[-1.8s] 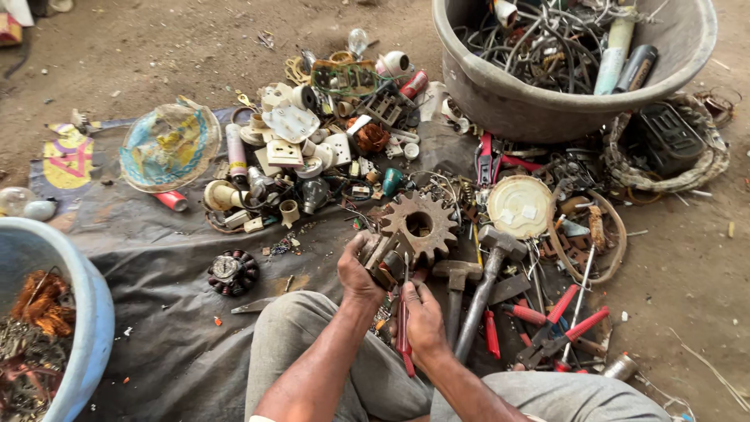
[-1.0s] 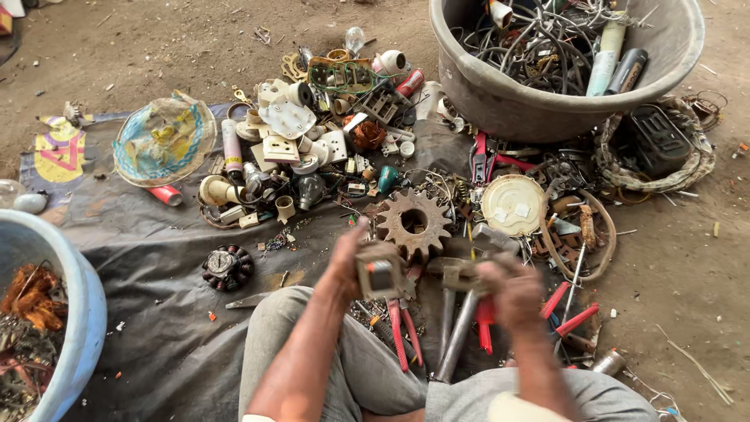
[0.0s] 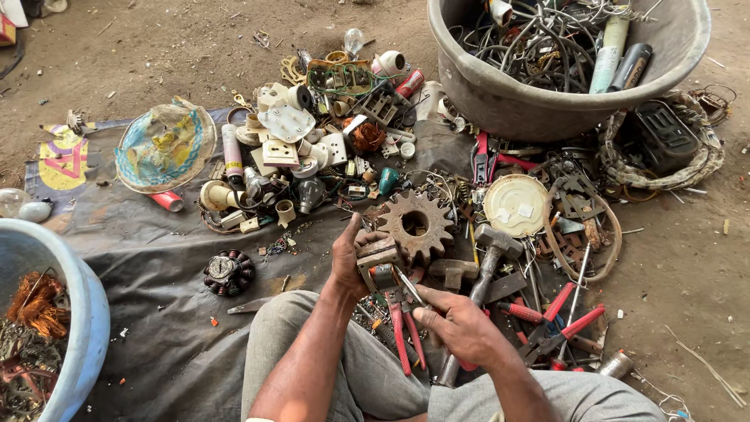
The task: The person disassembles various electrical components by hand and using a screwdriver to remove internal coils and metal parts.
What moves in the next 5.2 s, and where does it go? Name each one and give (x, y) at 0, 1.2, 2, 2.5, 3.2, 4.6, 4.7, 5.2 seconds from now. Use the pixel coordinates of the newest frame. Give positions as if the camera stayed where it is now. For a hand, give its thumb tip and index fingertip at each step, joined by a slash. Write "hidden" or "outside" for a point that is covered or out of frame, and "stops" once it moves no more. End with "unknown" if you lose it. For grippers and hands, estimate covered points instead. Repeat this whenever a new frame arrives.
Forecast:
small laminated transformer: (381, 265) (376, 251) (386, 259) (401, 285) (402, 289) (399, 281) stops
red-handled screwdriver: (436, 319) (444, 317) (443, 322) (457, 305) (445, 316) (464, 335) (460, 335) (461, 327)
left hand: (353, 213)/(388, 234) (339, 216)/(368, 225) (351, 222)/(376, 232) (380, 225)/(410, 253) (381, 231)/(412, 253) (403, 265)/(424, 264) (403, 262)/(422, 262) (397, 263)/(418, 260)
right hand: (417, 313)/(411, 286) (427, 299)/(426, 281) (415, 313)/(424, 311) (430, 285)/(435, 292) (395, 325)/(404, 259) (445, 325)/(439, 314) (436, 321)/(432, 306) (439, 316)/(437, 303)

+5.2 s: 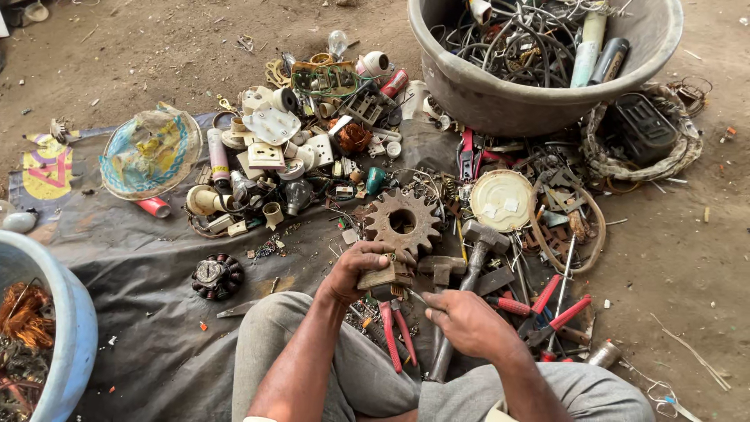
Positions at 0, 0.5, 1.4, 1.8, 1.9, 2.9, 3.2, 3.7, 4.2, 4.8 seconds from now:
small laminated transformer: (387, 278) (388, 271) (392, 260) (400, 270) (404, 280) (397, 279) (403, 269) (404, 258) (406, 266) (380, 251)
red-handled screwdriver: (451, 322) (440, 321) (425, 304) (470, 311) (460, 288) (470, 291) (497, 285) (435, 296) (442, 299) (428, 311)
E-shaped metal lamination: hidden hidden hidden hidden (437, 267) (446, 264) (540, 233) hidden hidden hidden
left hand: (385, 261)/(406, 258) (382, 248)/(403, 250) (372, 241)/(388, 237) (383, 242)/(405, 247) (389, 247)/(412, 253) (386, 238)/(415, 258) (392, 246)/(417, 244) (403, 259)/(399, 236) (403, 255)/(404, 240) (354, 224)/(375, 224)
right hand: (428, 312)/(427, 300) (417, 306)/(414, 293) (411, 278)/(403, 268) (441, 271)/(443, 252) (430, 273)/(429, 267) (467, 262)/(462, 261) (507, 244)/(499, 241) (404, 283)/(411, 267) (409, 287)/(418, 285) (410, 295)/(412, 280)

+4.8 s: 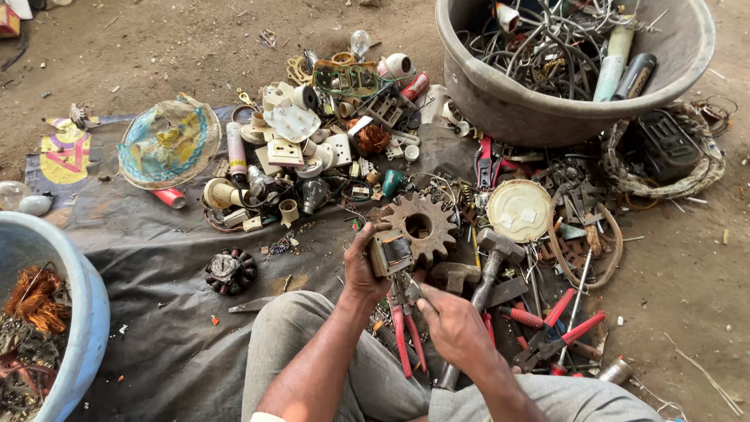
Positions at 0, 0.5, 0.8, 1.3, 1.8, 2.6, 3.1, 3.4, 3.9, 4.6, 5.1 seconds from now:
small laminated transformer: (391, 253) (402, 263) (403, 272) (401, 273) (398, 260) (401, 267) (397, 274) (398, 272) (401, 279) (378, 254) (400, 268)
red-handled screwdriver: (438, 316) (440, 320) (445, 326) (445, 321) (452, 323) (417, 320) (417, 319) (417, 322) (422, 329) (511, 289) (420, 317)
left hand: (367, 225)/(388, 226) (388, 232)/(404, 235) (407, 245)/(415, 249) (406, 244)/(415, 250) (378, 233)/(395, 227) (378, 248)/(399, 234) (371, 251)/(396, 238) (374, 251)/(395, 237) (375, 254)/(396, 244) (348, 230)/(371, 226) (374, 234)/(400, 237)
right hand: (421, 300)/(422, 285) (420, 301)/(418, 283) (419, 310)/(417, 303) (419, 312)/(412, 309) (428, 288)/(430, 292) (424, 279)/(412, 285) (424, 278)/(418, 290) (427, 280)/(419, 289) (427, 291)/(421, 301) (528, 251)/(517, 253) (420, 278)/(412, 286)

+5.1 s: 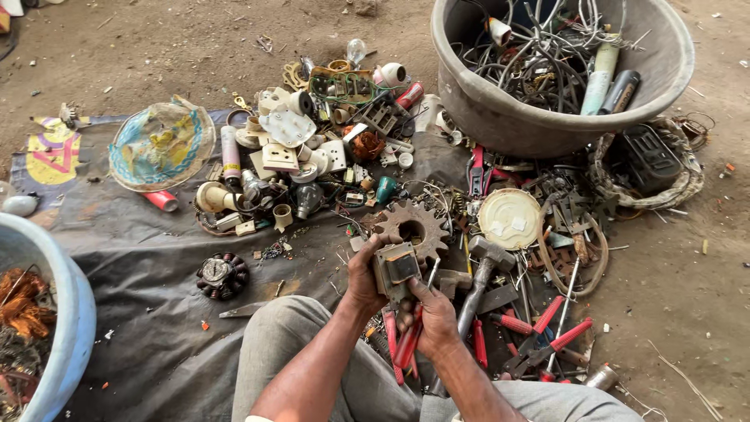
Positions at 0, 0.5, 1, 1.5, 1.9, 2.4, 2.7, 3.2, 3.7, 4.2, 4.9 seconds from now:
small laminated transformer: (397, 270) (404, 266) (383, 247) (397, 256) (398, 259) (405, 300) (406, 309) (399, 264) (413, 305) (403, 264) (385, 259)
red-handled screwdriver: (416, 319) (422, 314) (490, 292) (449, 314) (438, 315) (452, 334) (451, 338) (450, 317) (457, 335) (418, 323) (451, 331)
left hand: (372, 235)/(398, 239) (378, 238)/(401, 248) (354, 223)/(386, 225) (377, 227)/(395, 234) (385, 232)/(398, 233) (429, 284)/(427, 283) (428, 287)/(425, 293) (389, 233)/(407, 242) (429, 287)/(434, 287) (378, 242)/(408, 232) (376, 233)/(382, 237)
right hand: (417, 280)/(409, 288) (428, 273)/(421, 286) (500, 263)/(487, 253) (425, 292)/(432, 268) (421, 298)/(419, 277) (430, 328)/(429, 326) (427, 332)/(422, 327) (433, 303)/(433, 297) (432, 331)/(431, 332) (419, 276)/(410, 287) (427, 303)/(428, 299)

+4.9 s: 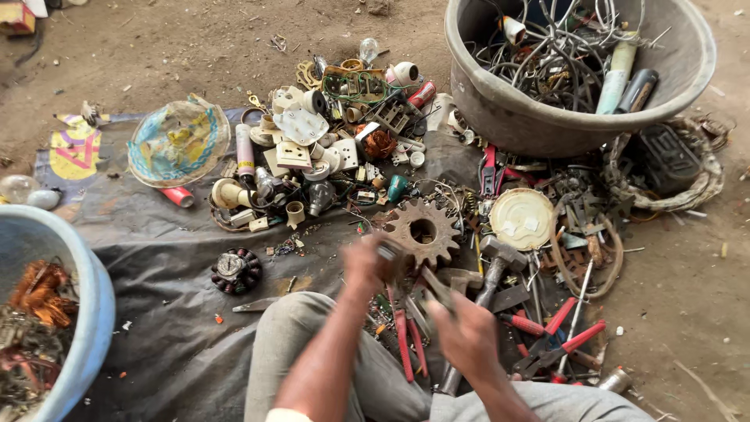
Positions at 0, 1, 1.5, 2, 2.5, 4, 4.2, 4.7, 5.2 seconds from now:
small laminated transformer: (391, 259) (432, 266) (447, 270) (463, 263) (435, 280) (559, 249) (566, 256) (599, 259) (563, 244)
red-handled screwdriver: (457, 331) (455, 309) (472, 312) (490, 302) (476, 316) (571, 296) (594, 297) (610, 304) (553, 302)
pale metal transformer bracket: hidden hidden hidden hidden hidden hidden (536, 245) (531, 224) (636, 234)
left hand: (383, 233)/(389, 237) (409, 242)/(421, 240) (438, 297)/(434, 242) (428, 278)/(434, 241) (415, 255)/(416, 245) (548, 228)/(550, 222) (541, 233)/(542, 232) (511, 219)/(514, 224) (560, 241)/(535, 214)
right hand: (433, 302)/(435, 298) (426, 293)/(444, 253) (458, 290)/(454, 259) (475, 284)/(482, 250) (417, 308)/(455, 263) (567, 265)/(577, 249) (561, 276)/(603, 251) (581, 274)/(625, 254) (567, 265)/(558, 258)

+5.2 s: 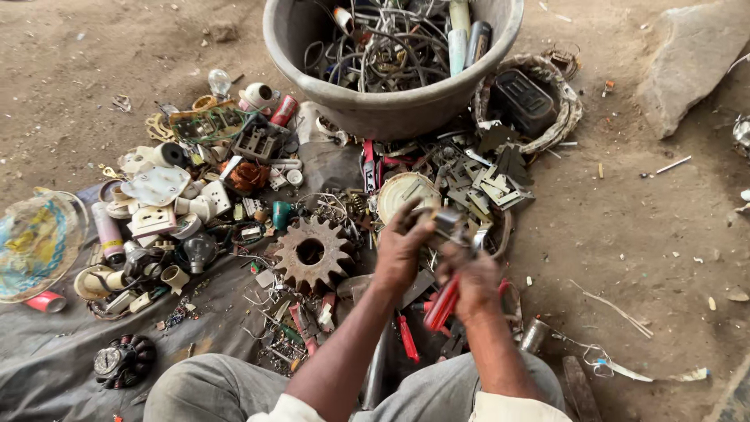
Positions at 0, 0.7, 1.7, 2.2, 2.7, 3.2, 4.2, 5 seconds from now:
small laminated transformer: (446, 225) (363, 257) (359, 267) (355, 268) (357, 273) (356, 272) (363, 315) (358, 275)
red-handled screwdriver: (455, 285) (406, 311) (432, 304) (417, 302) (422, 310) (422, 308) (422, 304) (414, 309)
left hand: (432, 227)/(419, 201) (338, 233)/(353, 217) (320, 237)/(355, 242) (313, 236)/(355, 234) (330, 243)/(362, 247) (318, 248)/(361, 252) (356, 257)/(391, 265) (327, 247)/(363, 252)
right hand: (451, 246)/(453, 237) (369, 283)/(383, 254) (383, 274)/(381, 268) (390, 269)/(390, 247) (366, 299)/(365, 279) (377, 285)/(370, 279) (400, 276)/(397, 276) (372, 293)/(360, 284)

